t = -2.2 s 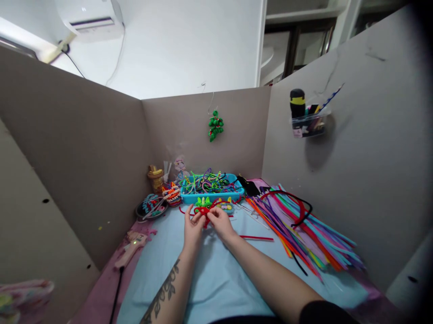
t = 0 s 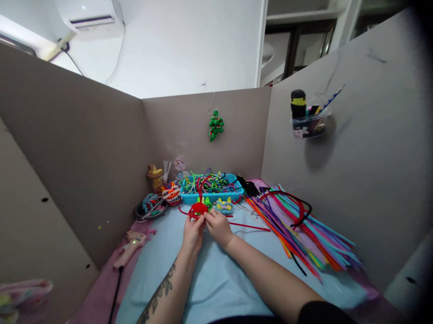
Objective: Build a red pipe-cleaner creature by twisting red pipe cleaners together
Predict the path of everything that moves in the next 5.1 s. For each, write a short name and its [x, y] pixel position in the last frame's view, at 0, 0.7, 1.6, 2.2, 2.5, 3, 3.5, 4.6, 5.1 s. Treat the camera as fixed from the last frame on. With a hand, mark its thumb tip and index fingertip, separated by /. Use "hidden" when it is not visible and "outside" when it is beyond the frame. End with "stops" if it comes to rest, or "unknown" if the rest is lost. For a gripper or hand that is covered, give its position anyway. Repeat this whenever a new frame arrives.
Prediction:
left hand: [204, 216]/[198, 210] [203, 215]/[199, 210] [202, 215]/[195, 213] [203, 216]/[197, 209] [204, 216]/[197, 209] [201, 213]/[199, 208] [201, 213]/[201, 210] [198, 213]/[190, 210] [198, 213]/[187, 209]

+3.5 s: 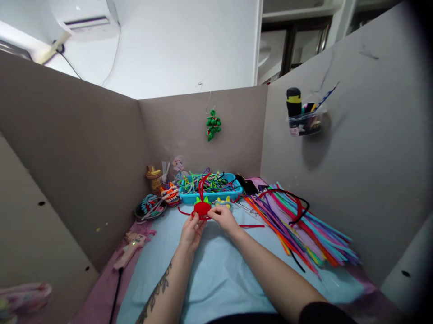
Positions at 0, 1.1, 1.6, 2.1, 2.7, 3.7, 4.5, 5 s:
red pipe-cleaner creature: [202, 210] [200, 210] [197, 211] [185, 210] [192, 211] [202, 212] [197, 209] [198, 209]
left hand: [200, 213]/[200, 209] [197, 213]/[189, 210] [197, 213]/[186, 209] [183, 211]/[175, 210] [190, 213]/[184, 210] [199, 214]/[194, 207] [195, 213]/[192, 206] [195, 213]/[192, 207]
right hand: [209, 212]/[208, 216] [206, 215]/[205, 220] [206, 216]/[204, 215] [224, 213]/[221, 215] [215, 203]/[217, 203] [211, 208]/[213, 208] [212, 210]/[212, 205] [207, 212]/[208, 213]

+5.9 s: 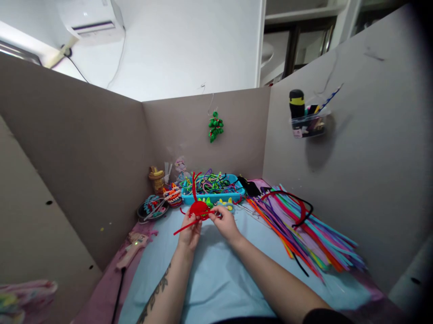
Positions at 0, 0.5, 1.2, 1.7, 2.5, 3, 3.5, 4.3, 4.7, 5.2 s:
red pipe-cleaner creature: [199, 210] [200, 209] [194, 209] [201, 210] [202, 210] [198, 211] [197, 210] [186, 212] [194, 211] [202, 213]
left hand: [195, 215]/[192, 208] [197, 214]/[194, 207] [193, 212]/[189, 209] [202, 215]/[193, 208] [203, 215]/[196, 208] [197, 213]/[192, 209] [196, 213]/[190, 209] [186, 212]/[182, 211] [193, 212]/[188, 209] [204, 215]/[197, 209]
right hand: [211, 214]/[211, 213] [207, 216]/[207, 214] [219, 210]/[219, 211] [210, 215]/[206, 216] [210, 214]/[208, 217] [214, 213]/[211, 215] [208, 220]/[204, 213] [196, 240]/[188, 236] [209, 217]/[205, 217] [211, 217]/[207, 216]

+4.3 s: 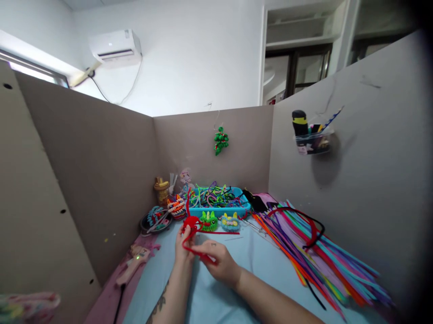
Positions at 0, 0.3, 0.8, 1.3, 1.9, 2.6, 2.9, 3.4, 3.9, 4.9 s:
red pipe-cleaner creature: [191, 225] [199, 225] [208, 227] stops
left hand: [191, 225]/[187, 224] [198, 226]/[192, 222] [209, 229]/[202, 222] [210, 230]/[204, 222] [210, 230]/[203, 223] [209, 229]/[201, 221] [208, 229]/[204, 222] [206, 229]/[198, 224] [208, 230]/[200, 224] [208, 231]/[196, 222]
right hand: [201, 257]/[193, 252] [214, 232]/[211, 231] [217, 232]/[212, 231] [215, 230]/[213, 230] [214, 228]/[214, 232] [215, 227]/[215, 228] [215, 226]/[215, 231] [212, 230]/[212, 231] [215, 227]/[215, 228] [219, 227]/[219, 226]

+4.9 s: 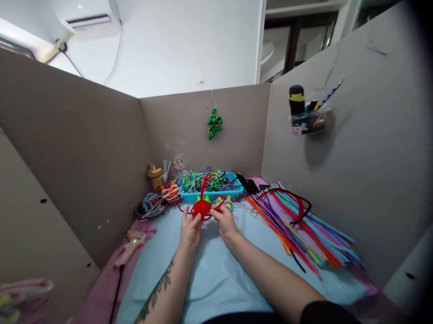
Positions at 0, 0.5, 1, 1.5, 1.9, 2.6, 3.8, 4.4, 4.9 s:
right hand: [211, 210]/[212, 210] [211, 209]/[215, 208] [211, 209]/[213, 211] [226, 200]/[227, 199] [218, 207]/[216, 204] [218, 203]/[221, 205] [202, 225]/[196, 221] [199, 239]/[191, 228] [208, 210]/[208, 214]

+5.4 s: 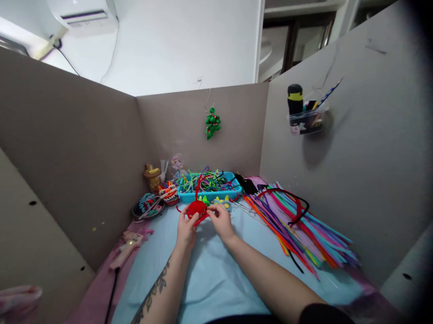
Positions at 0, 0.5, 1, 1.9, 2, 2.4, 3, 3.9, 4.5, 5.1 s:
red pipe-cleaner creature: [197, 210] [199, 210] [199, 209] [198, 211] [195, 210] [198, 209] [198, 210] [197, 211] [203, 209] [199, 219]
left hand: [198, 213]/[190, 206] [201, 215]/[193, 206] [201, 215]/[193, 207] [199, 214]/[192, 206] [197, 213]/[189, 207] [197, 213]/[191, 206] [200, 215]/[192, 205] [201, 217]/[191, 207] [196, 215]/[192, 210] [194, 215]/[195, 214]
right hand: [209, 211]/[207, 210] [209, 211]/[206, 210] [206, 211]/[205, 209] [207, 213]/[207, 213] [203, 219]/[205, 212] [212, 204]/[213, 207] [207, 208]/[206, 210] [207, 211]/[205, 212] [211, 207]/[209, 209] [209, 210]/[210, 212]

